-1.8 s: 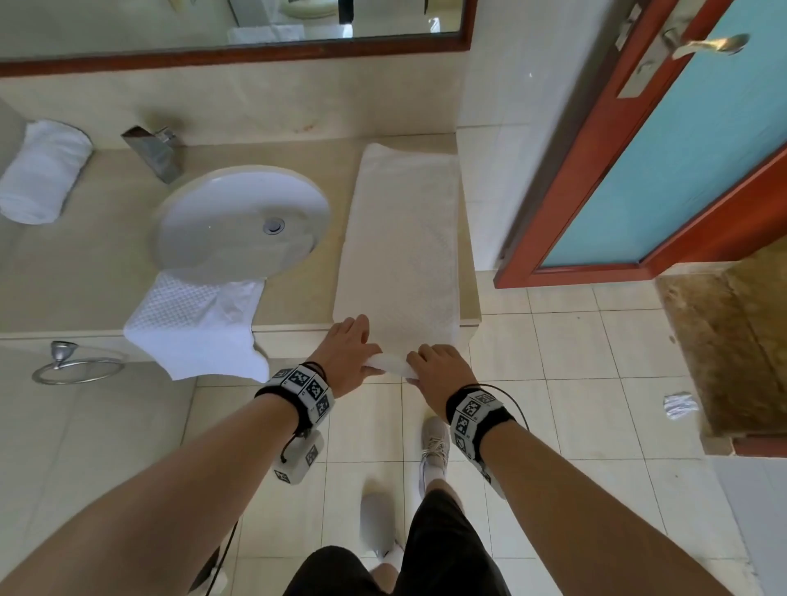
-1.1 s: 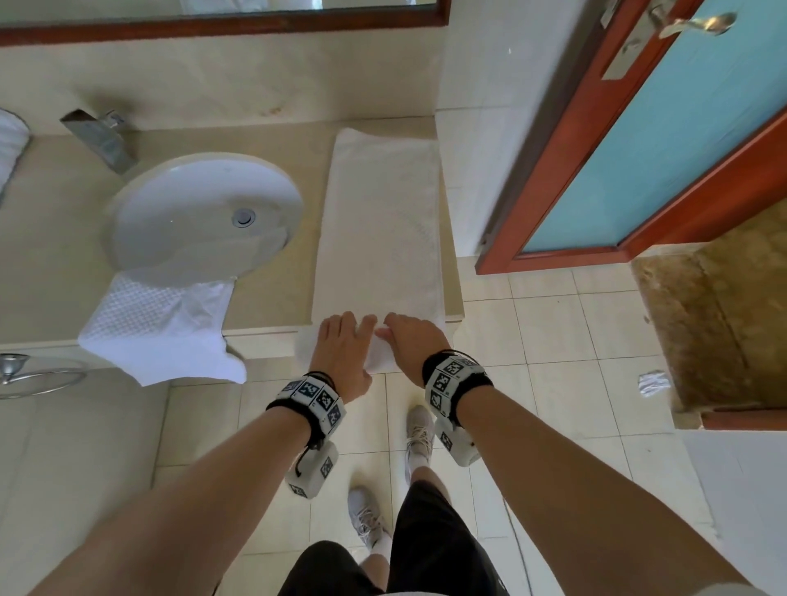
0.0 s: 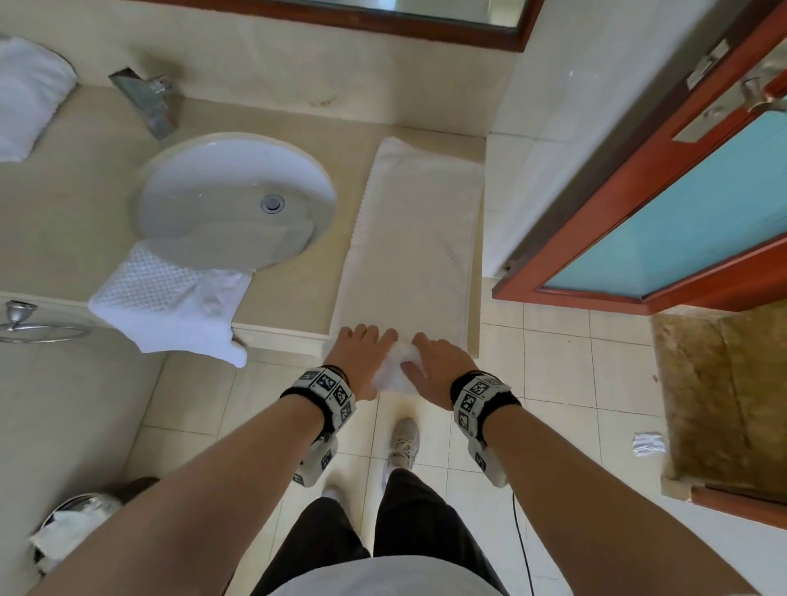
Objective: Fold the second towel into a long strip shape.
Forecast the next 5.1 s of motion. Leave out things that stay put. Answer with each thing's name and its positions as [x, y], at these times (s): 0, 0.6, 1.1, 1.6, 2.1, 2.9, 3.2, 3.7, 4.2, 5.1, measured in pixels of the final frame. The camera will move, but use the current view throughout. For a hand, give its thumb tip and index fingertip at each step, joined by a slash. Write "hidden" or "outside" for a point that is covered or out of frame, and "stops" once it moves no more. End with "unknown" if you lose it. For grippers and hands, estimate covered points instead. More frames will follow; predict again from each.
white towel: [412, 256] [418, 246] [417, 236] [411, 230] [415, 231] [410, 240] stops
left hand: [372, 390]/[388, 336] [394, 376]/[396, 330] [387, 351]/[398, 311] [379, 339]/[389, 302] [372, 340]/[385, 305] [371, 339]/[382, 303] [378, 333]/[383, 296] [380, 335]/[386, 292] [378, 326]/[383, 290] [367, 312]/[375, 284]
right hand: [402, 364]/[415, 348] [418, 354]/[425, 344] [419, 344]/[422, 325] [411, 333]/[415, 309] [408, 344]/[419, 308] [418, 339]/[417, 309] [415, 343]/[415, 299] [402, 327]/[408, 295] [402, 319]/[401, 291] [417, 324]/[417, 290]

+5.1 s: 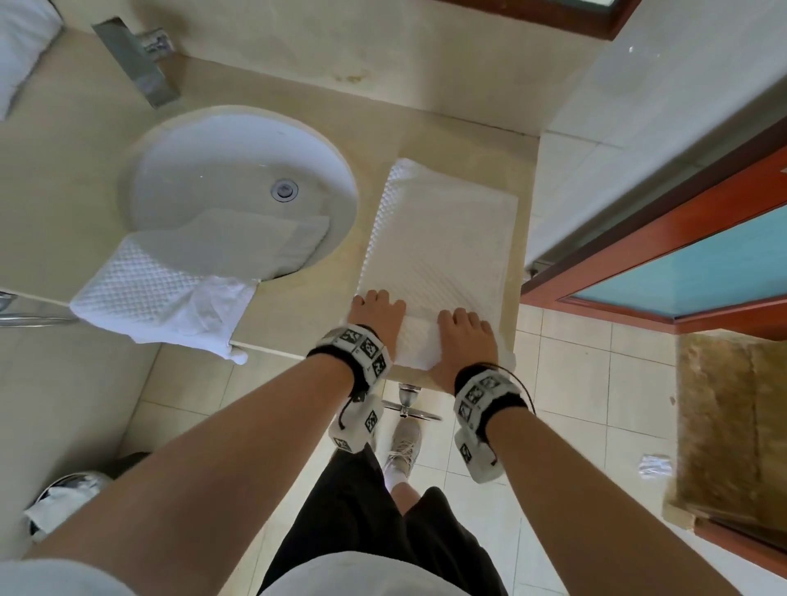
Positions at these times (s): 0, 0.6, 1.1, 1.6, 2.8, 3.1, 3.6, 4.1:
white towel: [437, 270] [441, 282] [440, 285] [444, 285] [440, 270] [442, 264] [445, 253] [447, 243]
left hand: [383, 344]/[395, 310] [391, 350]/[405, 312] [392, 353]/[406, 308] [394, 342]/[411, 299] [404, 324]/[419, 276] [406, 312]/[425, 262] [403, 293]/[433, 242] [410, 267]/[439, 223]
right hand: [439, 363]/[442, 323] [440, 358]/[443, 323] [448, 357]/[449, 318] [457, 357]/[455, 317] [455, 317]/[454, 277] [459, 305]/[458, 270] [456, 289]/[461, 252] [462, 278]/[464, 233]

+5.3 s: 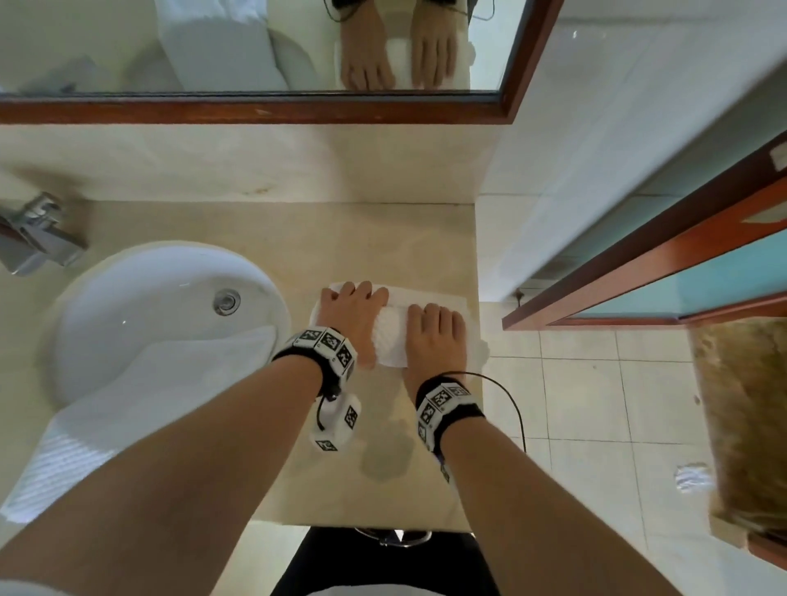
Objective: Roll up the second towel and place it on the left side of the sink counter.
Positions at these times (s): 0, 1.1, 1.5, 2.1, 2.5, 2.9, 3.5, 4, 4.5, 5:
white towel: [393, 332] [368, 384] [334, 429] [285, 462] [224, 483] [15, 452] outside outside outside outside
left hand: [370, 364]/[380, 301] [334, 391]/[346, 372] [289, 436]/[343, 385] [242, 461]/[301, 415] [196, 471]/[182, 441] outside outside outside outside outside
right hand: [422, 359]/[418, 321] [371, 435]/[390, 380] [312, 479]/[362, 425] [287, 524]/[321, 471] [185, 570]/[250, 547] outside/[49, 495] outside outside outside outside

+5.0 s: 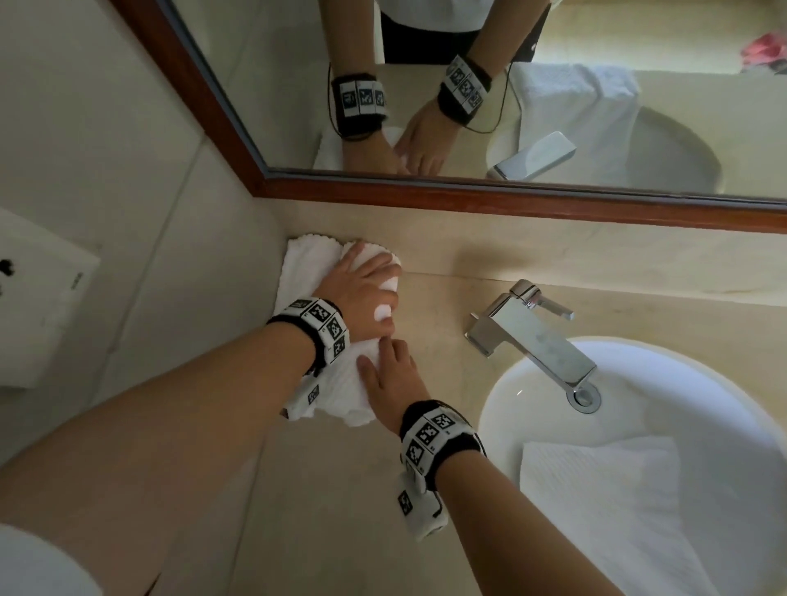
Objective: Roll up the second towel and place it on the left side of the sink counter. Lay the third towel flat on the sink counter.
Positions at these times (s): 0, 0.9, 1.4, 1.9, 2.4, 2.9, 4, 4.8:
white towel: [364, 338] [345, 309] stops
white towel: [609, 516] [609, 516] [600, 581] outside outside outside outside outside
left hand: [392, 323]/[387, 315] [493, 433]/[490, 433] [539, 490]/[514, 464] [642, 528]/[653, 473] [734, 589]/outside outside [730, 375]/[712, 332] outside
right hand: [363, 357]/[377, 340] [576, 478]/[571, 468] [656, 501]/[643, 485] [673, 474]/[662, 491] [722, 530]/[718, 543] outside outside outside

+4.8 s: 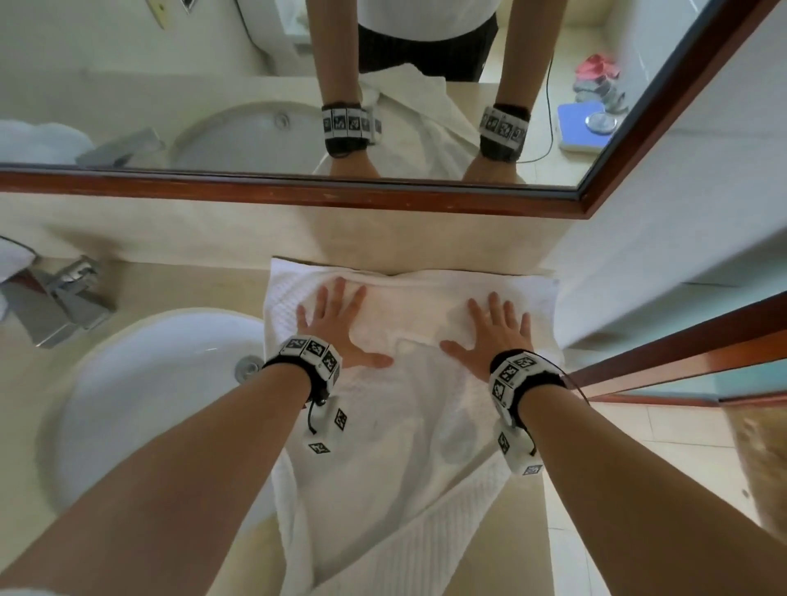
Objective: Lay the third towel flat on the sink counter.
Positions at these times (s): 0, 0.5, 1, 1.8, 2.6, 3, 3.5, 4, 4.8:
white towel: [400, 412] [373, 496] [336, 581] outside [398, 533] [393, 514] [377, 482] [361, 461] [317, 457]
left hand: [390, 362]/[360, 286] [344, 507]/[351, 469] outside/[294, 561] outside/[272, 556] [310, 566]/[272, 509] [382, 508]/[368, 429] [365, 408]/[357, 345] [309, 360]/[300, 332] [185, 306]/[207, 282]
right hand: [444, 342]/[474, 297] [421, 542]/[427, 512] outside outside [505, 580]/[499, 519] [463, 564]/[514, 477] [437, 453]/[476, 375] [429, 401]/[479, 347] [394, 407]/[447, 358]

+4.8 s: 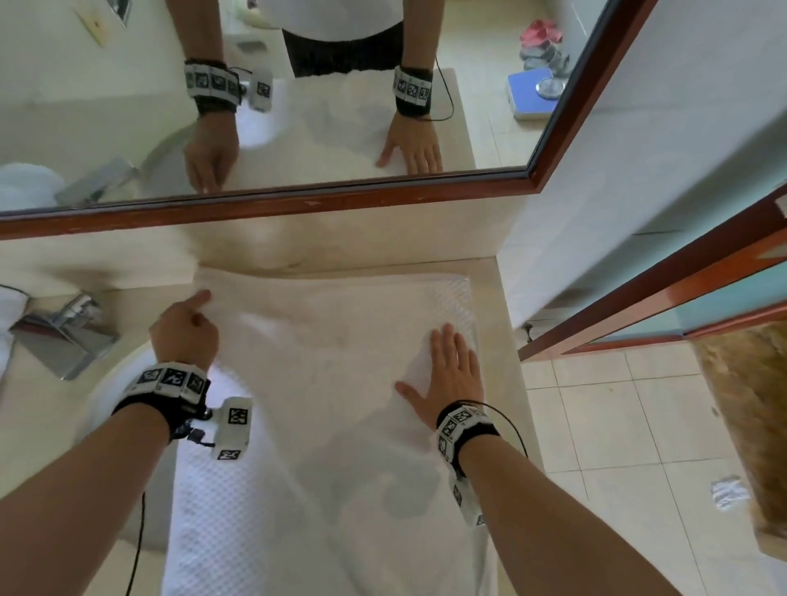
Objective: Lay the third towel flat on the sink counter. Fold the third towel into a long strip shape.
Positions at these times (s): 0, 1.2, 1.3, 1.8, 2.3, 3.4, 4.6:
white towel: [338, 430] [417, 399] [413, 398] [407, 396] [410, 402] [416, 447] [414, 489]
left hand: [192, 320]/[207, 295] [420, 302]/[420, 275] [408, 301]/[403, 273] [380, 281]/[376, 277] [440, 342]/[430, 298] [436, 365]/[419, 315] [386, 563]/[353, 522]
right hand: [397, 381]/[437, 331] [406, 399]/[427, 345] [406, 401]/[429, 346] [402, 395]/[433, 340] [428, 368]/[443, 334] [408, 469]/[412, 462] [494, 584]/[516, 568]

